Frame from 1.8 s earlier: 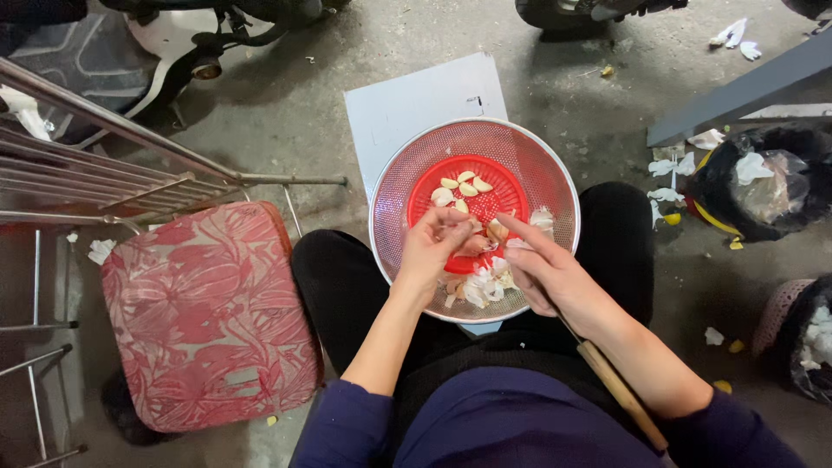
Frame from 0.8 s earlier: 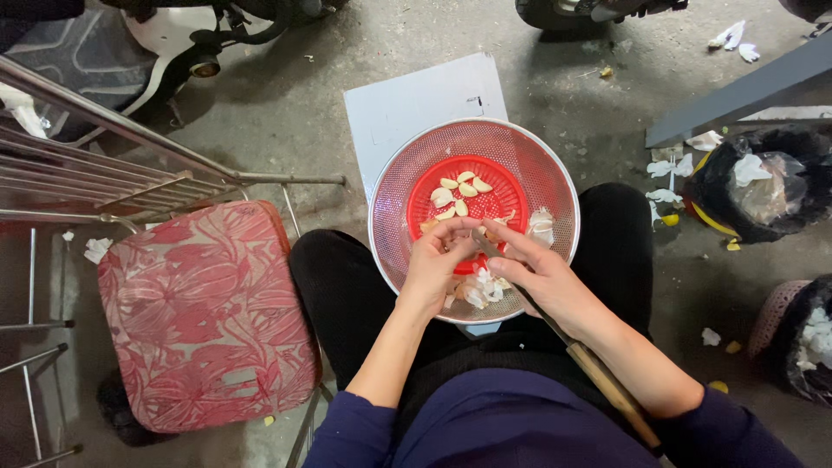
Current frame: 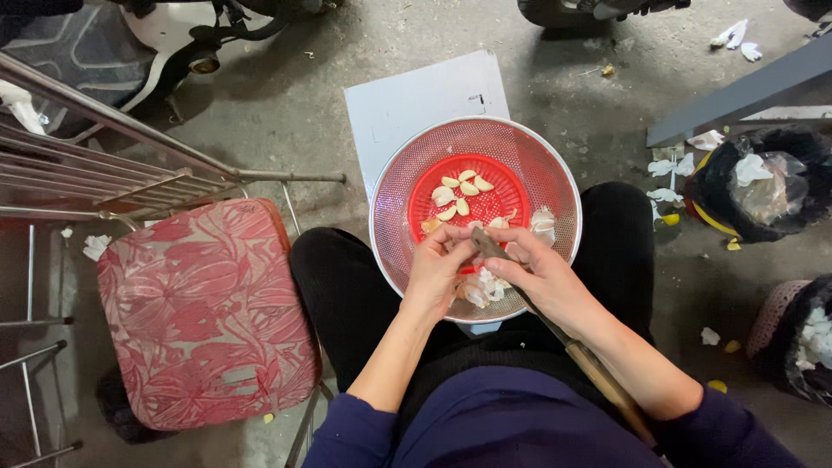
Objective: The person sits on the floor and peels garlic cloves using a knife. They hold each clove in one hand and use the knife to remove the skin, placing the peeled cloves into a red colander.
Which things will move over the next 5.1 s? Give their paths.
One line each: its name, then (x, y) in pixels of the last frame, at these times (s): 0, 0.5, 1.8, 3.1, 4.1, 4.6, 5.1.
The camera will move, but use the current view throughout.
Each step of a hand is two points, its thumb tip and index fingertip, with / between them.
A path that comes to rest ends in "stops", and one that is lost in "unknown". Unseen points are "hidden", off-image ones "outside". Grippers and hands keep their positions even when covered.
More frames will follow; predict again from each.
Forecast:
knife with wooden handle: (569, 343) (577, 342) (592, 353) (604, 350) (591, 354) (610, 339) (609, 329)
small garlic clove: (474, 227) (475, 228) (499, 242) (502, 236) (496, 232) (470, 228) hidden
left hand: (481, 237)/(474, 229) (485, 241)/(478, 230) (495, 246)/(493, 233) (499, 244)/(495, 226) (492, 233)/(487, 227) (476, 234)/(470, 211) (478, 257)/(482, 237)
right hand: (486, 261)/(480, 233) (504, 251)/(490, 235) (525, 264)/(507, 235) (545, 253)/(524, 221) (521, 265)/(506, 226) (559, 235)/(547, 205) (565, 225)/(559, 201)

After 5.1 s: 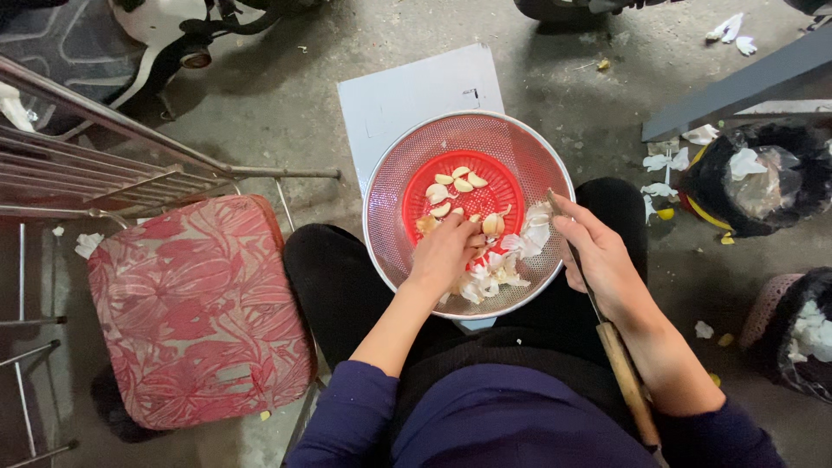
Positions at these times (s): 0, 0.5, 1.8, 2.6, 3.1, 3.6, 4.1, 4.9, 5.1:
knife with wooden handle: (603, 324) (604, 326) (566, 338) (574, 339) (583, 334) (578, 339) (577, 332) (602, 306) (596, 311)
large garlic clove: (493, 224) (494, 227) (471, 233) (485, 243) (493, 243) (483, 236) (487, 230) (484, 232) (482, 224)
left hand: (473, 252)/(477, 232) (496, 239)/(492, 221) (484, 233)/(481, 218) (493, 252)/(488, 238) (490, 241)/(496, 228) (501, 244)/(488, 225) (500, 241)/(484, 217) (480, 243)/(481, 215) (472, 234)/(471, 216)
right hand: (559, 220)/(554, 196) (558, 221)/(556, 193) (483, 262)/(484, 217) (502, 251)/(502, 237) (519, 246)/(514, 241) (512, 247)/(506, 235) (514, 237)/(507, 228) (571, 199)/(567, 195) (552, 209)/(550, 183)

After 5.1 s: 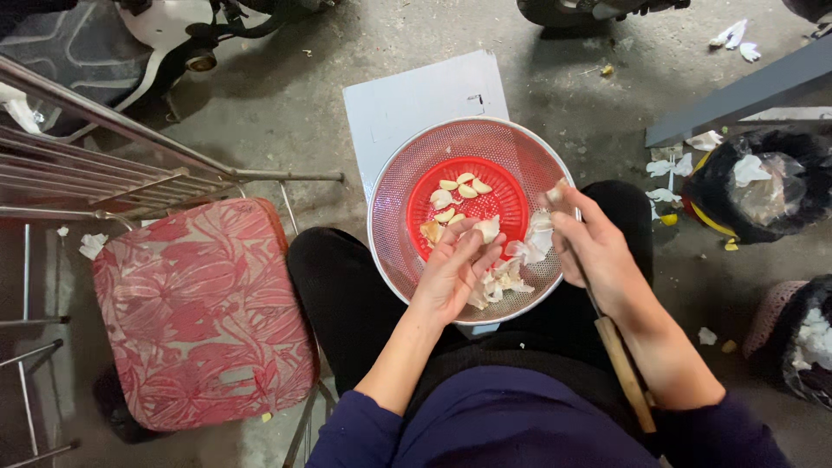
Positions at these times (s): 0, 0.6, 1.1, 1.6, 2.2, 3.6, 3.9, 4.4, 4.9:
knife with wooden handle: (602, 319) (568, 343) (594, 329) (575, 346) (600, 329) (583, 345) stops
left hand: (477, 239)/(476, 222) (469, 232)/(473, 231) (470, 231)/(473, 226) (475, 234)/(477, 231) (478, 238)/(481, 229) (490, 243)/(480, 221) (492, 246)/(484, 219) (494, 246)/(488, 218) (484, 238)/(484, 219)
right hand: (557, 215)/(555, 189) (485, 271)/(485, 217) (541, 230)/(529, 200) (510, 257)/(510, 213) (545, 228)/(533, 198) (514, 255)/(497, 217) (515, 253)/(499, 217) (530, 242)/(510, 210) (521, 245)/(495, 230)

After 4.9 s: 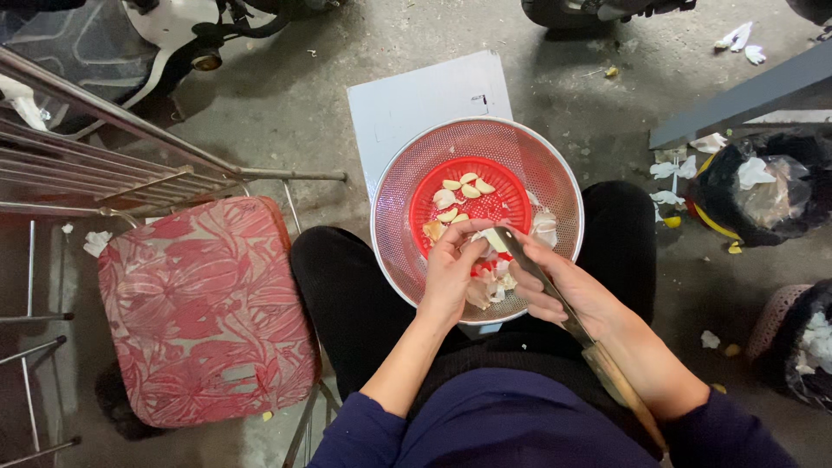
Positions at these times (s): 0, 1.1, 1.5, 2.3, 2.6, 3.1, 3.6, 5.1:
knife with wooden handle: (589, 344) (592, 344) (597, 343) (582, 358) (579, 353) (608, 328) (588, 356) (590, 349)
right hand: (524, 245)/(498, 230) (527, 231)/(528, 268) (539, 230)/(541, 264) (505, 266)/(505, 215) (507, 262)/(503, 221) (559, 224)/(545, 197) (518, 265)/(506, 228) (520, 252)/(495, 226)

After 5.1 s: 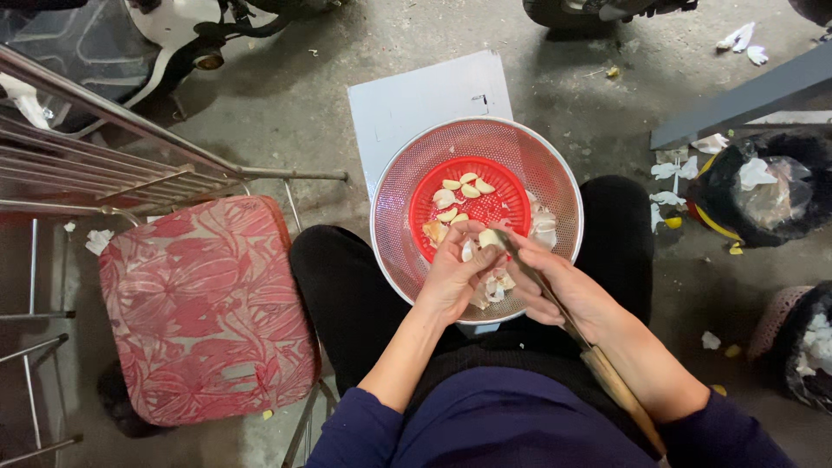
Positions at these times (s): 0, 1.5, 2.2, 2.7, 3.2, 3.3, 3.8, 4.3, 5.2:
knife with wooden handle: (588, 348) (610, 326) (613, 336) (601, 330) (592, 343) (582, 345) (571, 345) (571, 346) (590, 337)
large garlic clove: (489, 239) (459, 206) stops
garlic clove with brownish skin: hidden (484, 246) hidden hidden (479, 223) (480, 220) (487, 231) (486, 236) (454, 235)
left hand: (494, 249)/(482, 230) (474, 240)/(468, 241) (502, 218)/(498, 214) (499, 292)/(501, 266) (476, 235)/(477, 218) (478, 231)/(480, 214) (488, 241)/(496, 232) (484, 243)/(490, 237) (470, 239)/(474, 225)
right hand: (518, 251)/(494, 226) (568, 218)/(549, 200) (568, 225)/(551, 205) (552, 225)/(541, 203) (524, 246)/(529, 200) (501, 263)/(510, 205) (492, 266)/(493, 215) (485, 266)/(484, 224) (535, 240)/(523, 231)

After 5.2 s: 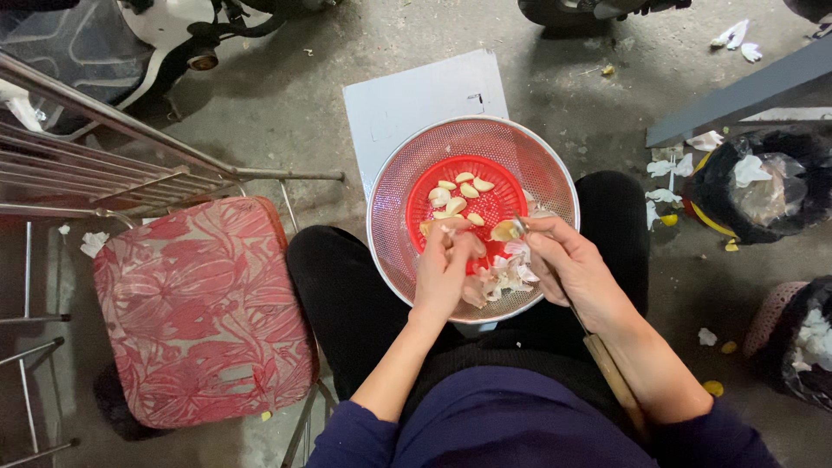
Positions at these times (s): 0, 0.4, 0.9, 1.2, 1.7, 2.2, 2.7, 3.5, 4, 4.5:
knife with wooden handle: (588, 335) (589, 342) (617, 331) (604, 334) (592, 353) (595, 350) (593, 352) (589, 352) (592, 351) (613, 342)
garlic clove with brownish skin: (451, 234) (488, 241) (496, 239) (493, 235) (492, 235) (484, 235) (486, 236) (487, 235) (490, 231) (500, 237)
left hand: (467, 239)/(471, 224) (499, 251)/(484, 225) (496, 245)/(511, 219) (493, 242)/(488, 230) (490, 236)/(493, 229) (505, 246)/(498, 231) (502, 246)/(489, 229) (496, 249)/(491, 225) (496, 238)/(491, 218) (499, 242)/(511, 220)
right hand: (533, 238)/(520, 230) (526, 247)/(512, 241) (581, 220)/(565, 216) (555, 233)/(543, 208) (522, 258)/(499, 228) (530, 244)/(505, 223) (527, 253)/(505, 221) (516, 255)/(494, 226) (525, 250)/(500, 224) (567, 229)/(549, 203)

